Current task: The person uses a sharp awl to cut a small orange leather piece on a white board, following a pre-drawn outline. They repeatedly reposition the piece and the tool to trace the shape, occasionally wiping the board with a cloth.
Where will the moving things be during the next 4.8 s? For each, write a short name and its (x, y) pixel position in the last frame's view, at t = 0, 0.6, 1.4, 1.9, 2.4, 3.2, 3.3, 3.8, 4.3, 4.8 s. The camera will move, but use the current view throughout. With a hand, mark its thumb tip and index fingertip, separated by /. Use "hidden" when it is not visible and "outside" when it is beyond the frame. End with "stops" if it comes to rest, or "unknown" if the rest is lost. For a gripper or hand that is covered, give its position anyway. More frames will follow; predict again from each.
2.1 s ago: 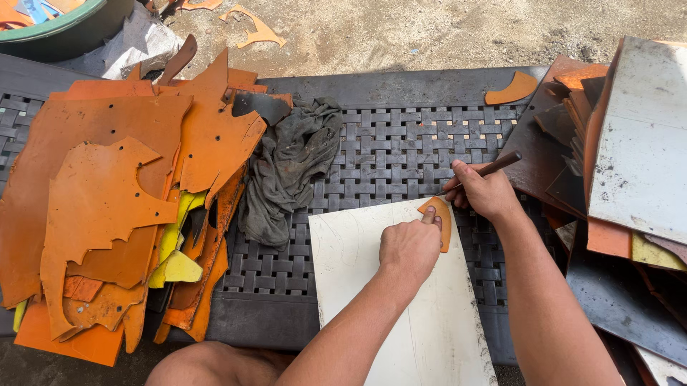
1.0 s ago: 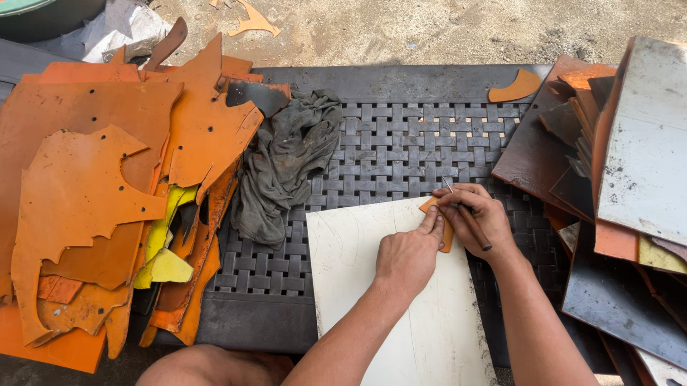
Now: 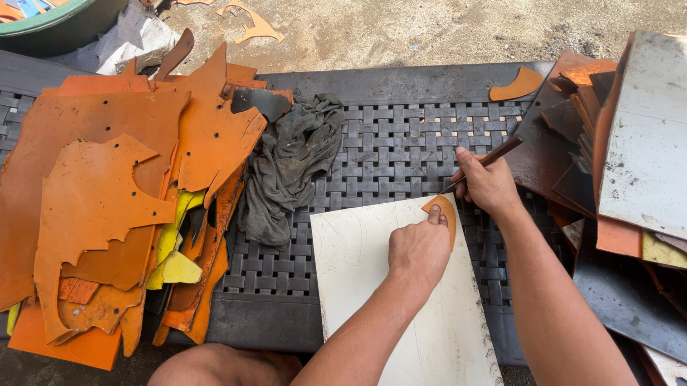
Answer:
wood-handled awl: (481, 164) (498, 221) (465, 305) (536, 293) (432, 189) (410, 219) (410, 205) (438, 160) (441, 162) (552, 210)
small curved orange template: (445, 216) (444, 218) hidden hidden (437, 231) (437, 238) (437, 237) (437, 222) (432, 222) (439, 226)
left hand: (433, 237)/(434, 206) (432, 234)/(431, 220) (449, 226)/(453, 225) (450, 237)/(453, 235) (461, 241)/(459, 228) (459, 234)/(457, 222) (457, 233)/(455, 222) (447, 228)/(443, 210) (445, 236)/(439, 211) (451, 273)/(449, 266)
right hand: (458, 149)/(455, 181) (476, 196)/(467, 216) (453, 279)/(449, 270) (522, 265)/(510, 260) (404, 198)/(429, 211) (390, 219)/(399, 211) (387, 213)/(405, 205) (414, 164)/(425, 183) (416, 166)/(425, 183) (523, 204)/(521, 194)

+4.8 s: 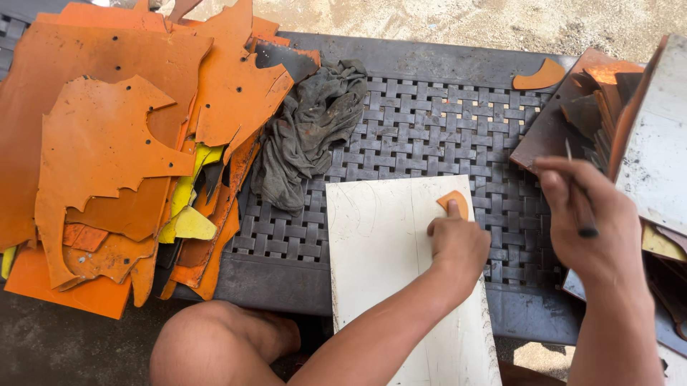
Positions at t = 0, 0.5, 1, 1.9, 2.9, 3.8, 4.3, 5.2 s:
wood-handled awl: (577, 193) (461, 349) (457, 334) (456, 330) (455, 331) (456, 327) (454, 323) (453, 322)
small curved orange template: (454, 204) (480, 328) (477, 318) (480, 317) (474, 314) (471, 311) (474, 304) (474, 305)
white rectangular board: (410, 287) (412, 303) (409, 299) (410, 293) (415, 296) (417, 294) (405, 296) (413, 284)
dark gray cloth: (308, 129) (308, 129) (388, 211) (410, 128) (391, 253) (358, 187) (453, 216) (330, 99)
left hand: (461, 249)/(459, 243) (368, 190)/(346, 136) (400, 265)/(407, 242) (426, 156)/(442, 139) (401, 317)/(434, 288) (338, 208)/(358, 195) (456, 290)/(474, 265) (421, 171)/(421, 140)
right hand: (551, 185)/(548, 176) (450, 334)/(453, 318) (451, 323)/(452, 307) (449, 322)/(450, 306) (448, 324)/(449, 305) (446, 319)/(448, 302) (447, 314)/(451, 307) (447, 313)/(448, 297)

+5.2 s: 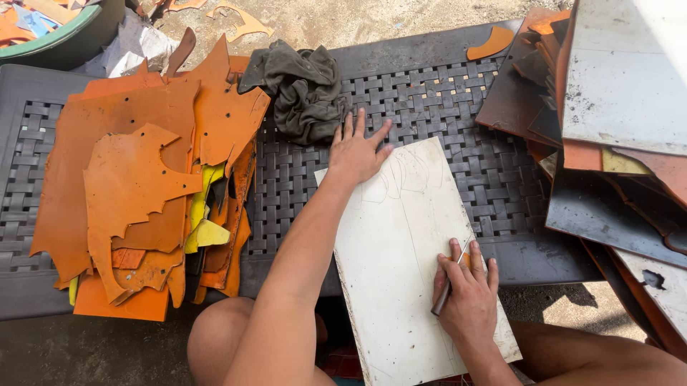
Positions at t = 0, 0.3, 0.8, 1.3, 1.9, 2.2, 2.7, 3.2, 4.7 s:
wood-handled awl: (449, 280) (449, 288) (495, 269) (492, 273) (506, 275) (411, 236) (386, 244) (384, 245) (383, 230)
small curved orange template: (465, 261) (466, 271) (482, 260) (482, 263) (490, 270) (385, 221) (361, 226) (352, 234) (358, 220)
white rectangular board: (413, 257) (413, 262) (417, 239) (418, 237) (422, 246) stops
left hand: (392, 149)/(388, 122) (374, 239)/(350, 205) (388, 259)/(364, 226) (348, 181)/(317, 160) (361, 267)/(347, 222) (339, 253)/(331, 241) (352, 245)/(351, 215) (360, 241)/(337, 208) (342, 229)/(358, 212)
right hand: (441, 272)/(441, 258) (443, 279)/(443, 266) (470, 268)/(491, 251) (474, 267)/(486, 254) (483, 267)/(489, 259) (399, 230)/(398, 230) (363, 256)/(369, 233) (359, 255)/(367, 242) (357, 256)/(367, 221)

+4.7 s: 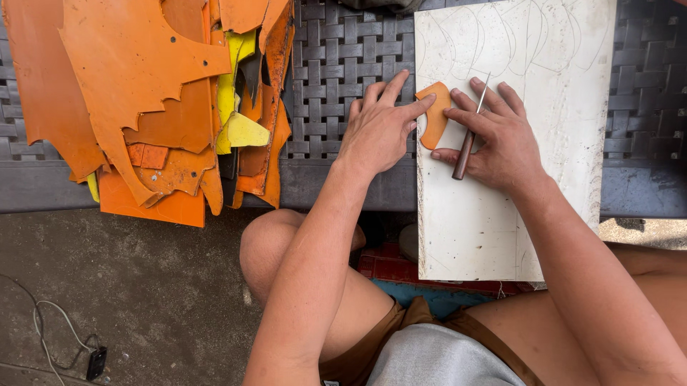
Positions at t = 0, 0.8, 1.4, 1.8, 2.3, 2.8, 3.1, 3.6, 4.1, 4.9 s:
wood-handled awl: (471, 130) (464, 130) (463, 132) (464, 131) (464, 131) (465, 131) (464, 131) (463, 132) (464, 127) (508, 44)
small curved orange template: (435, 114) (433, 112) (433, 114) (434, 115) (434, 115) (433, 116) (432, 115) (432, 115) (434, 95) (441, 107)
left hand: (410, 126)/(434, 102) (427, 139)/(435, 107) (427, 141)/(434, 110) unknown
right hand: (430, 162)/(447, 116) (424, 160)/(439, 115) (423, 163)/(440, 118) (423, 162)/(441, 117) (424, 161)/(440, 117) (423, 161)/(441, 118) (423, 164)/(440, 120) (421, 162)/(439, 120) (425, 157)/(441, 115) (490, 26)/(474, 61)

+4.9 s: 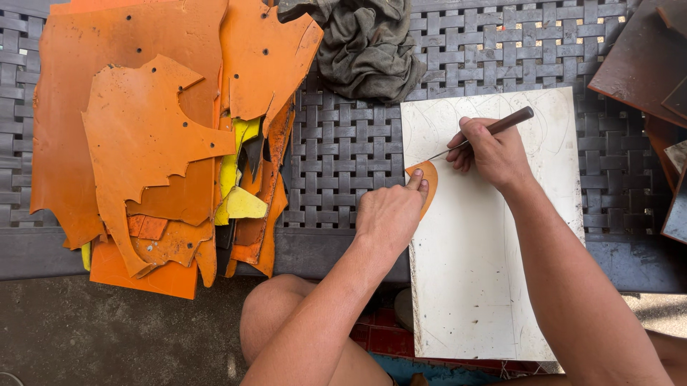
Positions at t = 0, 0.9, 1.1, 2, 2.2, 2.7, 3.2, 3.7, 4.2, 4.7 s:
wood-handled awl: (483, 133) (459, 271) (418, 282) (572, 211) (452, 134) (414, 155) (403, 160) (418, 117) (429, 118) (431, 117)
small curved orange template: (427, 182) (425, 174) (422, 176) (410, 183) (420, 194) (411, 203) (411, 199) (413, 189) stops
left hand: (409, 197)/(422, 166) (410, 198)/(409, 195) (422, 184)/(422, 189) (429, 200)/(427, 193) (422, 204)/(423, 186) (421, 201)/(423, 203) (421, 202)/(423, 206) (418, 205)/(420, 180) stops
right hand: (467, 118)/(455, 144) (438, 237)/(430, 247) (405, 260)/(408, 250) (542, 173)/(516, 182) (418, 133)/(419, 155) (390, 170)/(407, 188) (381, 177)/(398, 186) (386, 129)/(399, 146) (403, 123)/(414, 145) (403, 123)/(413, 142)

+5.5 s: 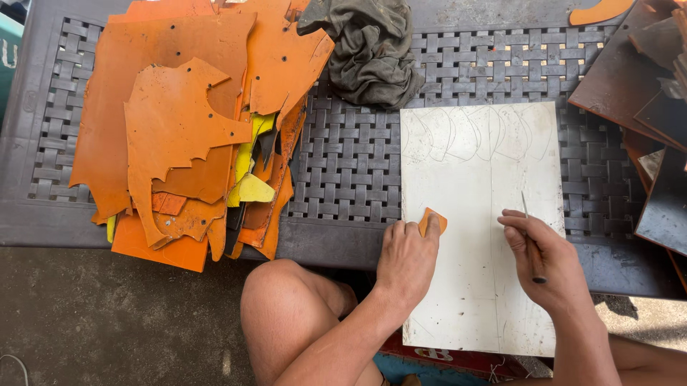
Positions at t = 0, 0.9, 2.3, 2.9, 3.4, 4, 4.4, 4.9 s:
wood-handled awl: (531, 241) (471, 221) (469, 214) stops
small curved orange template: (433, 222) (444, 194) (446, 187) stops
left hand: (418, 252)/(429, 212) (439, 224)/(443, 191) (421, 196)/(442, 182) (419, 195)/(442, 182) (414, 198)/(442, 182) (416, 198)/(442, 183) (417, 197)/(441, 182) (424, 198)/(441, 177)
right hand: (506, 230)/(502, 221) (441, 230)/(448, 209) (442, 217)/(449, 205) stops

